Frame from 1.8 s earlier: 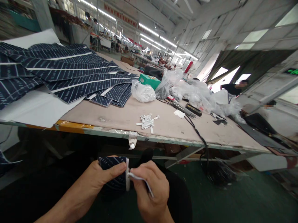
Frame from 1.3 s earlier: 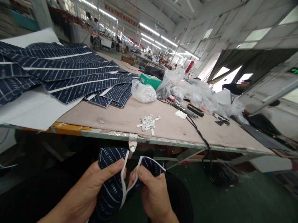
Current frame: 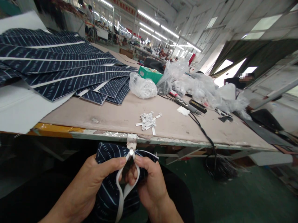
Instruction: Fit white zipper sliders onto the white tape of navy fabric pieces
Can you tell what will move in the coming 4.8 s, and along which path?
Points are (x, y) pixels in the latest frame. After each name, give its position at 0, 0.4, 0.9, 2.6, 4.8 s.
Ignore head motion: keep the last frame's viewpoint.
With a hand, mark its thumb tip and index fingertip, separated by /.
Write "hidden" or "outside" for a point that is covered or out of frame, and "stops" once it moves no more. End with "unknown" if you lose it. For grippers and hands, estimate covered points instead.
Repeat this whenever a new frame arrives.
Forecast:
navy fabric piece with white zipper tape: (122, 183) (122, 182) (125, 174) hidden hidden
left hand: (131, 157)/(127, 173) (132, 156)/(129, 166) (129, 163)/(126, 166) unknown
right hand: (136, 158)/(136, 175) (135, 157)/(135, 174) (134, 163)/(130, 161) unknown

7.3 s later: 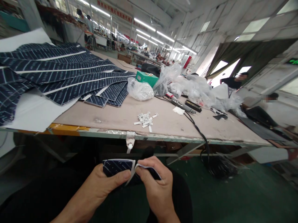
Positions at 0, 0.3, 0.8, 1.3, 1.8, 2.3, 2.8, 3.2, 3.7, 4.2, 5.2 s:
navy fabric piece with white zipper tape: (129, 172) (124, 176) (121, 174) (122, 173) (122, 171) (122, 169) (123, 168) (123, 167) (123, 166) (125, 161) (126, 162)
left hand: (133, 167)/(130, 170) (127, 162)/(127, 169) (126, 153)/(129, 158) (128, 152)/(132, 156) (130, 150)/(129, 162) (130, 149)/(129, 160) (130, 151)/(130, 158) (130, 151)/(130, 155) (131, 150)/(128, 155) (128, 153)/(127, 156) unknown
right hand: (137, 169)/(137, 166) (129, 176)/(130, 177) (137, 153)/(138, 164) (135, 151)/(137, 162) (134, 150)/(136, 162) (134, 148)/(135, 160) (134, 150)/(134, 161) (134, 150)/(132, 160) (133, 149)/(132, 157) (133, 153)/(131, 152) (131, 155)/(128, 162)

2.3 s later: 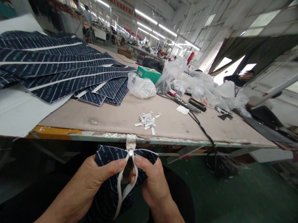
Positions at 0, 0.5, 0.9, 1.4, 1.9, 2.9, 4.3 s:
navy fabric piece with white zipper tape: (121, 182) (122, 180) (122, 179) (122, 177) (125, 171) (126, 172) (126, 174)
left hand: (131, 157)/(129, 170) (130, 159)/(130, 167) (130, 160)/(130, 164) (131, 158)/(128, 162) (127, 162)/(127, 162) unknown
right hand: (135, 156)/(136, 169) (135, 157)/(135, 170) (135, 158)/(133, 169) (134, 157)/(133, 165) (133, 161)/(131, 159) (131, 164)/(128, 170) (131, 166)/(128, 174)

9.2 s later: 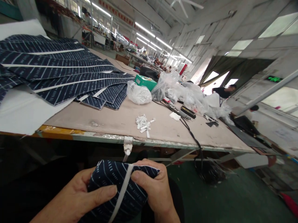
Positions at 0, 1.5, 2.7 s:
navy fabric piece with white zipper tape: (122, 191) (117, 182) (118, 179)
left hand: (120, 184)/(123, 176) (124, 157)/(113, 175) (126, 158)/(117, 171)
right hand: (130, 175)/(130, 171) (134, 159)/(137, 172) (132, 158)/(135, 168)

